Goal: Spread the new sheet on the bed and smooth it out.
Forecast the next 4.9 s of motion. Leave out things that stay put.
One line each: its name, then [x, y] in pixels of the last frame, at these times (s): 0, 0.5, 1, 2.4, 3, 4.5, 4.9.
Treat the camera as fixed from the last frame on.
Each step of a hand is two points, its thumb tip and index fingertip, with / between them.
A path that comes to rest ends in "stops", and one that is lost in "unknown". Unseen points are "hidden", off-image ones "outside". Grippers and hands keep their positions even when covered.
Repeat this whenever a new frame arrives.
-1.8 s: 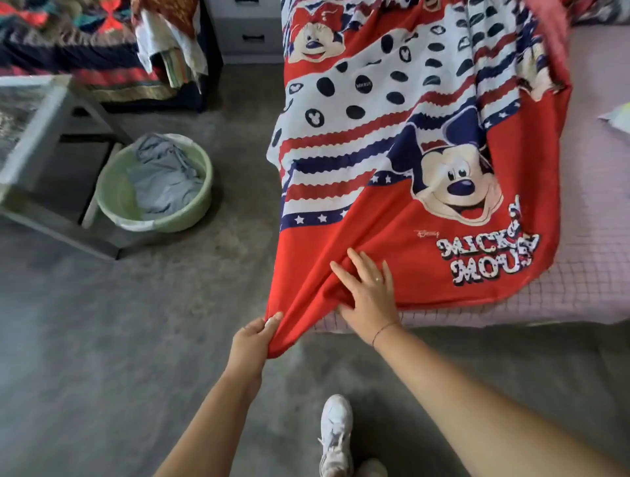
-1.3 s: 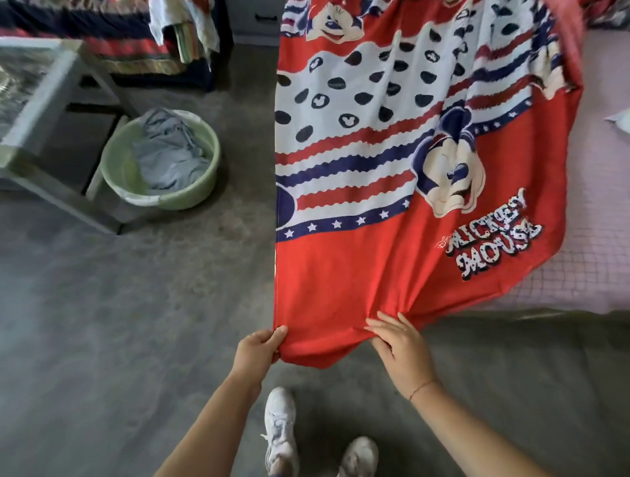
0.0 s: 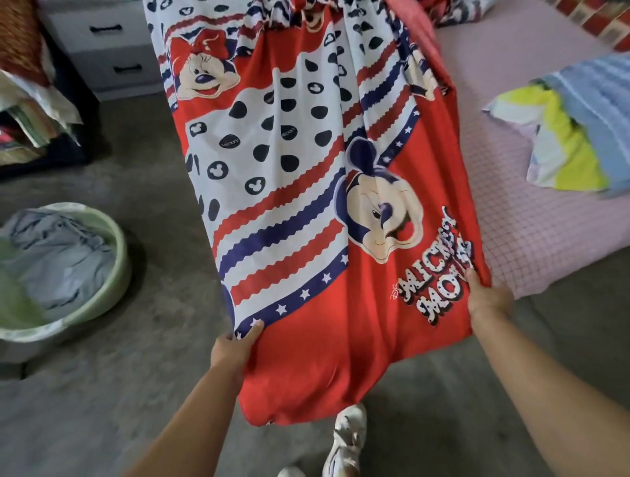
red, white and blue Mickey Mouse sheet: [320, 182] [347, 188] [347, 180] [304, 181] [331, 180] [491, 73] [421, 72]
left hand: [263, 322]/[252, 336] [277, 321]/[243, 322] [279, 316]/[248, 316] [185, 404]/[190, 425] [225, 357]/[205, 355] [621, 164]/[563, 170] [514, 159]/[474, 154]
right hand: [471, 267]/[470, 280] [541, 340]/[537, 354] [487, 307]/[531, 307] [389, 293]/[393, 301] [378, 314]/[398, 304] outside [551, 136]/[541, 143]

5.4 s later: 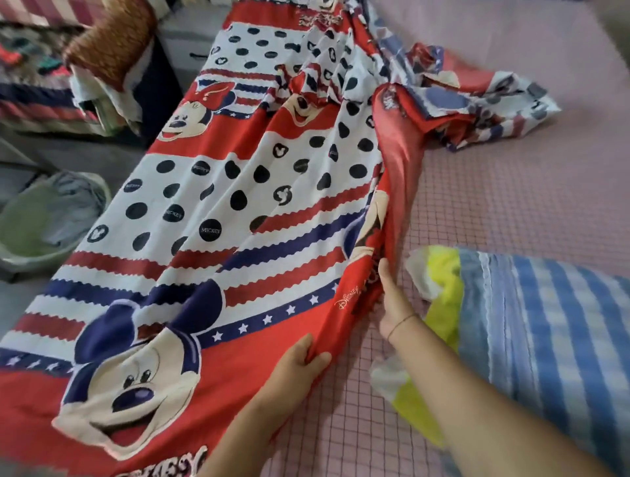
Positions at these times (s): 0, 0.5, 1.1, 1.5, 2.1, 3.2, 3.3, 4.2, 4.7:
red, white and blue Mickey Mouse sheet: [251, 211] [263, 209] [251, 228] [258, 232] [256, 227] [270, 179] stops
blue and white checked pillow: [561, 354] [561, 354] [561, 354] [561, 354] [561, 354] outside outside outside [493, 389]
left hand: [329, 353]/[329, 348] [339, 466]/[342, 459] [369, 425]/[351, 393] [369, 445]/[369, 438] [389, 401]/[370, 376] [596, 387]/[513, 387] [608, 420]/[520, 444] outside/[629, 448] [392, 474]/[310, 439]
right hand: [375, 257]/[359, 273] [385, 313]/[381, 326] [372, 305]/[374, 312] [421, 339]/[427, 356] [436, 334]/[445, 333] outside/[617, 261] outside/[621, 267] outside [475, 228]/[422, 235]

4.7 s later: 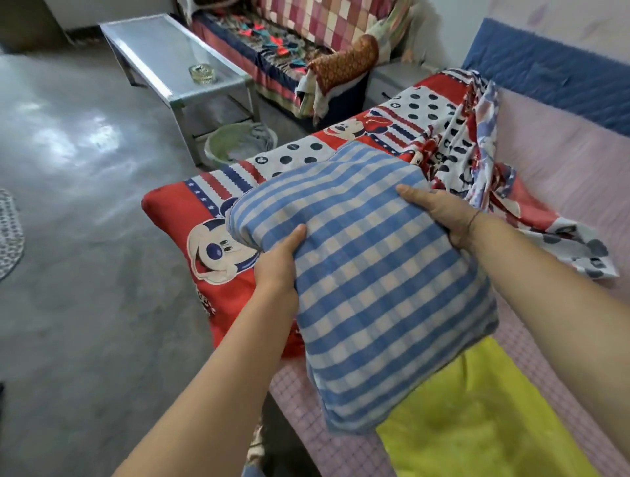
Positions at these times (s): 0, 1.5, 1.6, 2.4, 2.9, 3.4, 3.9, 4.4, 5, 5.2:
blue and white checked pillow: [374, 280] [260, 241] [257, 241] [230, 225] stops
yellow pillow: [477, 423] [477, 423] [477, 423] [477, 423] [494, 466] [517, 462] [474, 338] [282, 197] [255, 225] [258, 227]
left hand: [313, 223]/[293, 241] [233, 233]/[226, 246] [235, 239]/[222, 252] [405, 366]/[360, 366] [441, 414]/[398, 424] [473, 427]/[454, 418] [411, 286]/[394, 280] [216, 145]/[222, 153] [198, 169]/[183, 190] [209, 191]/[193, 203]
right hand: [396, 187]/[390, 200] [287, 215]/[308, 222] [295, 227]/[316, 229] [493, 357]/[517, 347] [525, 413]/[528, 401] [567, 433]/[544, 401] [531, 256]/[504, 247] [285, 108]/[299, 123] [259, 174]/[283, 163] [264, 175]/[289, 185]

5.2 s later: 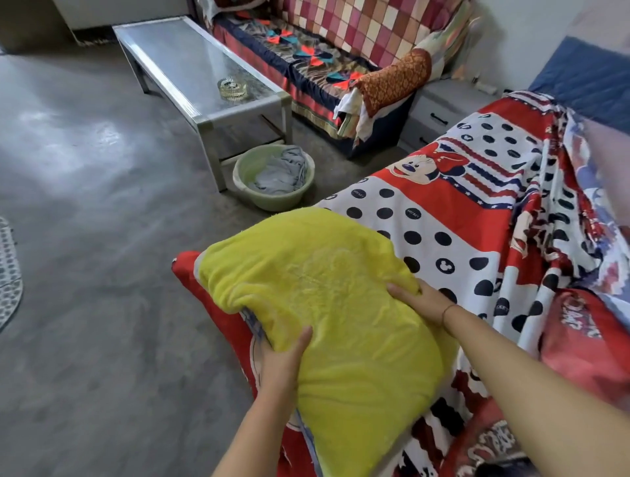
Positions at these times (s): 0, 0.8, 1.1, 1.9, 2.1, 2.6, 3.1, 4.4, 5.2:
red, white and blue Mickey Mouse sheet: [482, 226] [482, 226] [482, 226] [483, 255] [473, 256] [473, 267] [522, 302] outside hidden
yellow pillow: [340, 325] [317, 326] stops
left hand: [312, 321]/[273, 318] [362, 378]/[293, 363] outside/[486, 439] [562, 386]/[537, 390] [552, 381]/[550, 397] [594, 428]/[582, 435] outside outside unknown
right hand: [382, 284]/[399, 282] [474, 363]/[498, 347] outside outside outside outside outside unknown

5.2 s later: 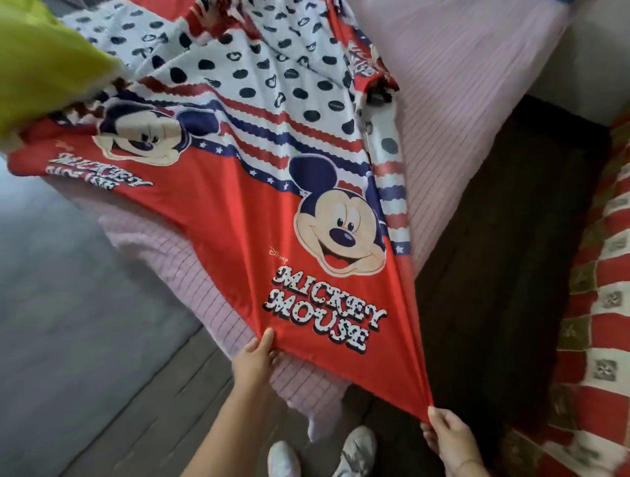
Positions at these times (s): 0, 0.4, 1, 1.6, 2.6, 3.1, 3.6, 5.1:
red, white and blue Mickey Mouse sheet: hidden hidden [270, 188] [278, 207] [289, 208] [278, 223] [273, 226] [306, 29]

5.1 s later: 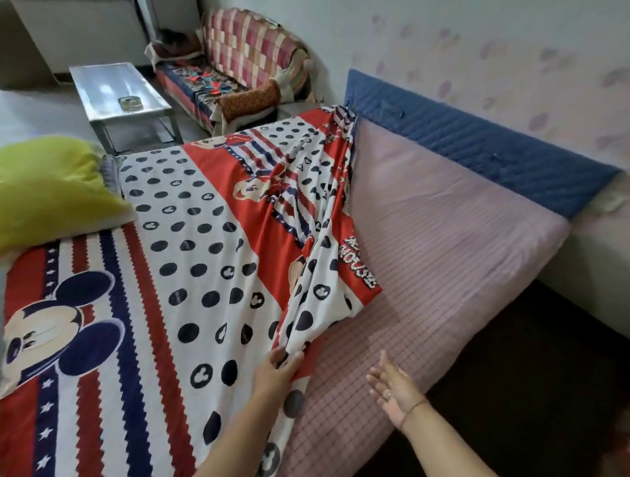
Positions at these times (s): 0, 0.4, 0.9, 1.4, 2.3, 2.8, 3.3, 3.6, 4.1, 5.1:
red, white and blue Mickey Mouse sheet: [202, 270] [255, 226] [271, 232] [278, 228] [282, 208] [287, 211] [328, 226] [372, 219] [418, 210] [467, 214]
left hand: [306, 351]/[289, 348] [348, 292]/[326, 289] [367, 269]/[347, 281] [370, 250]/[356, 247] [330, 222]/[338, 228] [369, 224]/[374, 231] [420, 221]/[413, 234] [456, 223]/[438, 232] [549, 223]/[528, 233] [585, 280]/[577, 271]
right hand: [379, 351]/[372, 361] [390, 282]/[387, 294] [387, 259]/[384, 279] [378, 229]/[359, 243] [363, 206]/[340, 236] [373, 196]/[367, 216] [496, 221]/[495, 229] [531, 218]/[530, 228] [550, 210]/[540, 220] [602, 223]/[605, 234]

